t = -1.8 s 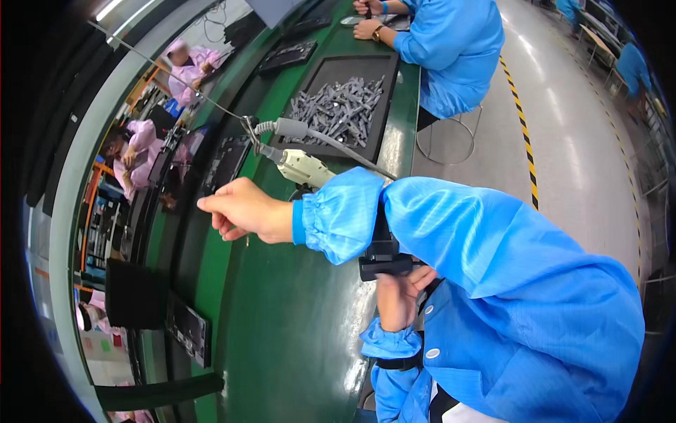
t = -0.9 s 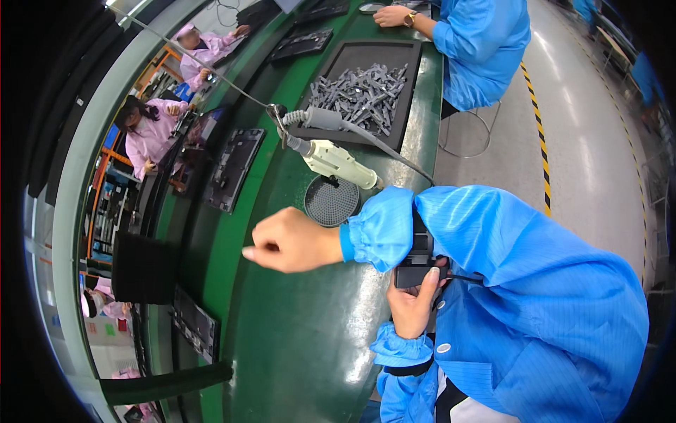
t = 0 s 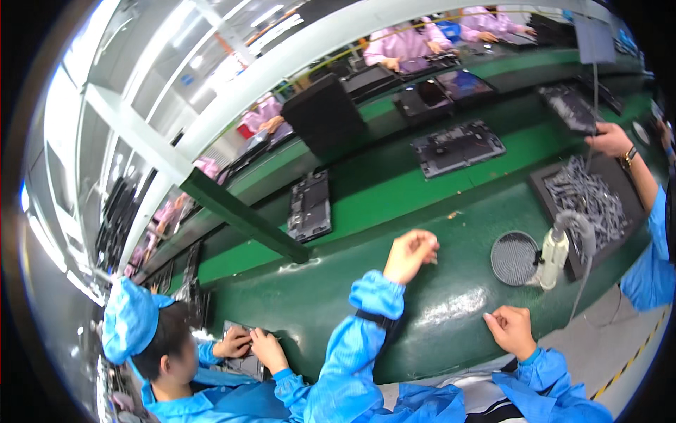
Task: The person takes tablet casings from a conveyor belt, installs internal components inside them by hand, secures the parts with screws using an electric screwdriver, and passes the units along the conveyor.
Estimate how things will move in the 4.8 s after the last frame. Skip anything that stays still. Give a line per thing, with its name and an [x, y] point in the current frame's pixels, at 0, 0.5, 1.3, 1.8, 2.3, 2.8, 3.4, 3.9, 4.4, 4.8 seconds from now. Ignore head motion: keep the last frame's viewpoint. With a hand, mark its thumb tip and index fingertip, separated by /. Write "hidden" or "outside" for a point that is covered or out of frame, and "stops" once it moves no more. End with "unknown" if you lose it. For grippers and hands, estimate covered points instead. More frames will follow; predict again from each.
open grey tablet casing: [457, 149] [455, 153] [448, 150] [446, 148] [424, 175] [433, 288] [444, 276] stops
small black wired speaker module: hidden hidden hidden hidden hidden [430, 313] [463, 305] [456, 311] [447, 315] [437, 325]
left hand: [432, 238]/[433, 237] [429, 167]/[406, 177] [429, 168]/[407, 174] [435, 168]/[411, 174] [404, 187]/[397, 194] [444, 349]/[451, 343] [427, 336]/[418, 321] [443, 335]/[441, 330] [440, 321]/[440, 318] [434, 330]/[427, 323]
right hand: [488, 316]/[495, 322] [492, 321]/[498, 324] [490, 316]/[492, 320] [487, 316]/[491, 319] [489, 315]/[493, 318] [467, 312]/[475, 277] [460, 310]/[461, 298] [456, 308]/[457, 303] [456, 308]/[454, 307] [448, 321]/[437, 316]

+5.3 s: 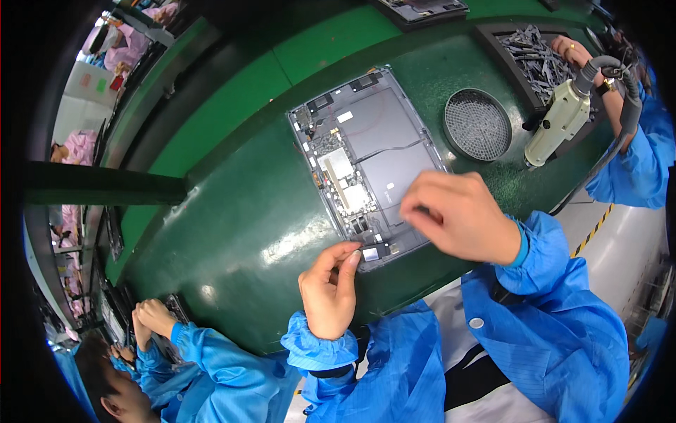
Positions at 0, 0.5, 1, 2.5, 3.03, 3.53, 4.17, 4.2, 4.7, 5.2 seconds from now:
cream electric screwdriver: [558, 124] [558, 124] [558, 124] [550, 98] [540, 107] [504, 209] [456, 223] [456, 224] [450, 239] [448, 250]
small black wired speaker module: [373, 253] [386, 251] [390, 247] [402, 239] stops
left hand: [352, 255]/[352, 244] [356, 256]/[358, 248] [385, 272]/[383, 247] [386, 263]/[386, 244] [389, 254]/[390, 235] [398, 253]/[395, 239] [405, 252]/[400, 236] [406, 251]/[400, 236] [401, 250]/[395, 236] [404, 250]/[401, 234]
right hand: [413, 208]/[412, 198] [405, 248]/[399, 241] [415, 247]/[410, 242] [540, 80]/[499, 77] [551, 72]/[510, 70] [569, 232]/[459, 174] [491, 240]/[415, 204] [491, 244]/[415, 207] [466, 264]/[414, 216] [441, 277]/[413, 228]

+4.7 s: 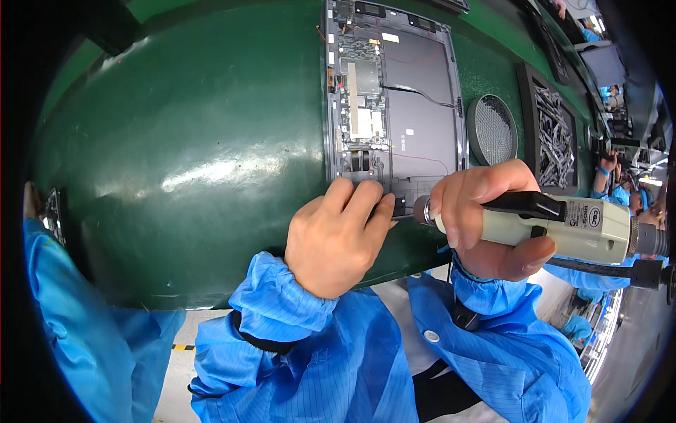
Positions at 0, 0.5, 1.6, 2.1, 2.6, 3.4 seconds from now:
cream electric screwdriver: [539, 224] [539, 235] [579, 143] [579, 144] [578, 192] [540, 209]
left hand: [378, 222]/[380, 201] [379, 222]/[389, 201] [343, 225]/[376, 205] [367, 225]/[392, 195] [372, 209]/[370, 167] [377, 209]/[374, 166]
right hand: [556, 257]/[476, 182] [539, 265]/[464, 197] [576, 127]/[550, 111] [578, 129]/[553, 111] [603, 223]/[534, 152] [497, 259]/[439, 177]

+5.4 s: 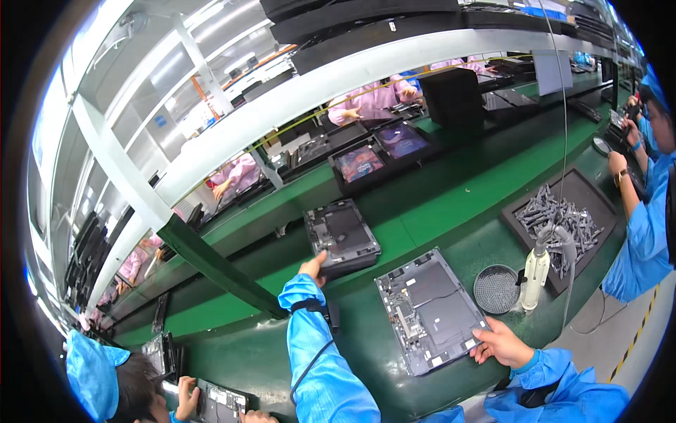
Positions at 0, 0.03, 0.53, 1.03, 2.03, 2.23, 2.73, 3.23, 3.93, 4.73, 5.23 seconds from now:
open grey tablet casing: [431, 311] [431, 310] [372, 232] [309, 271] stops
open grey tablet casing: [341, 235] [340, 235] [317, 236] [411, 325] [423, 327] stops
small black wired speaker module: hidden hidden hidden [422, 340] [433, 373] [425, 376] [422, 386] [433, 377] [441, 375] stops
left hand: [329, 254]/[320, 265] [323, 249]/[320, 258] [291, 269]/[299, 269] [400, 372]/[402, 375] [425, 377]/[424, 370] [415, 383]/[416, 376] [422, 392]/[417, 381] [426, 388]/[420, 385] [437, 395]/[435, 383] stops
right hand: [475, 333]/[470, 326] [474, 330]/[469, 323] [397, 242]/[394, 249] [455, 341]/[452, 308] [442, 374]/[444, 362] [455, 373]/[451, 365] [457, 341]/[452, 335] [447, 374]/[445, 369] [505, 325]/[512, 310] [509, 270]/[497, 272] [512, 267]/[499, 270]

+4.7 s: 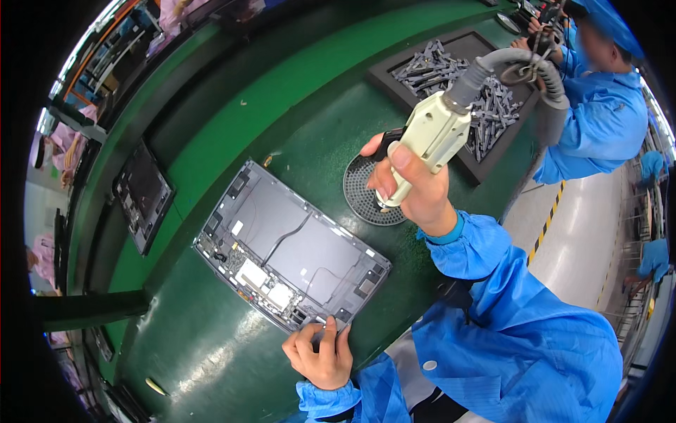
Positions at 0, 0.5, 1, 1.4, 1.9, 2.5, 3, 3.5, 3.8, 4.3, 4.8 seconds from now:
cream electric screwdriver: [425, 146] [427, 142] [465, 154] [398, 282] [392, 317] [454, 140] [436, 142] [436, 142] [470, 157] [397, 283] [401, 311]
right hand: [393, 143]/[370, 147] [397, 137]/[373, 144] [471, 138]/[409, 137] [410, 315]/[339, 288] [360, 371]/[329, 318] [445, 134]/[395, 139] [407, 137]/[385, 138] [406, 142]/[381, 141] [478, 158]/[397, 151] [362, 360]/[308, 320] [332, 394]/[314, 346]

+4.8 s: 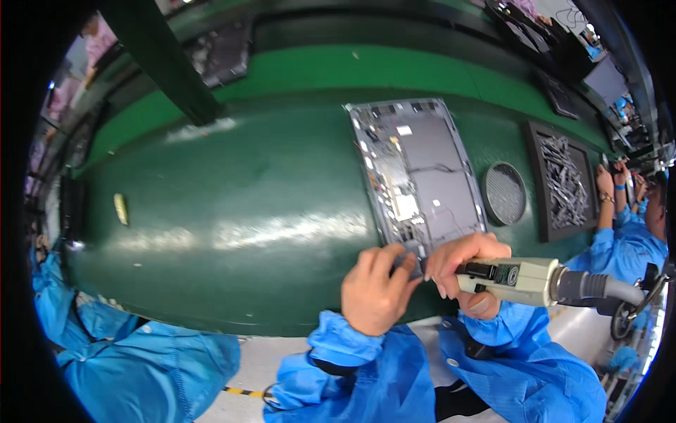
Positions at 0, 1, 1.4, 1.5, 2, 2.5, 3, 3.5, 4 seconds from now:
open grey tablet casing: [417, 178] [448, 189] [467, 187] [461, 185] [448, 195] [391, 55] stops
cream electric screwdriver: [505, 279] [537, 227] stops
left hand: [410, 281]/[408, 258] [424, 256]/[394, 212] [397, 266]/[358, 228] [390, 266]/[358, 242] [350, 215]/[346, 208] [342, 177]/[339, 183] [404, 169]/[393, 173] [406, 166]/[396, 171] [391, 162]/[382, 169]
right hand: [470, 310]/[445, 264] [546, 237]/[560, 226] [481, 250]/[485, 239] [471, 253]/[478, 242] [470, 230]/[461, 207] [430, 123]/[429, 111] [403, 212]/[400, 212] [411, 206]/[408, 210] [404, 195]/[403, 196]

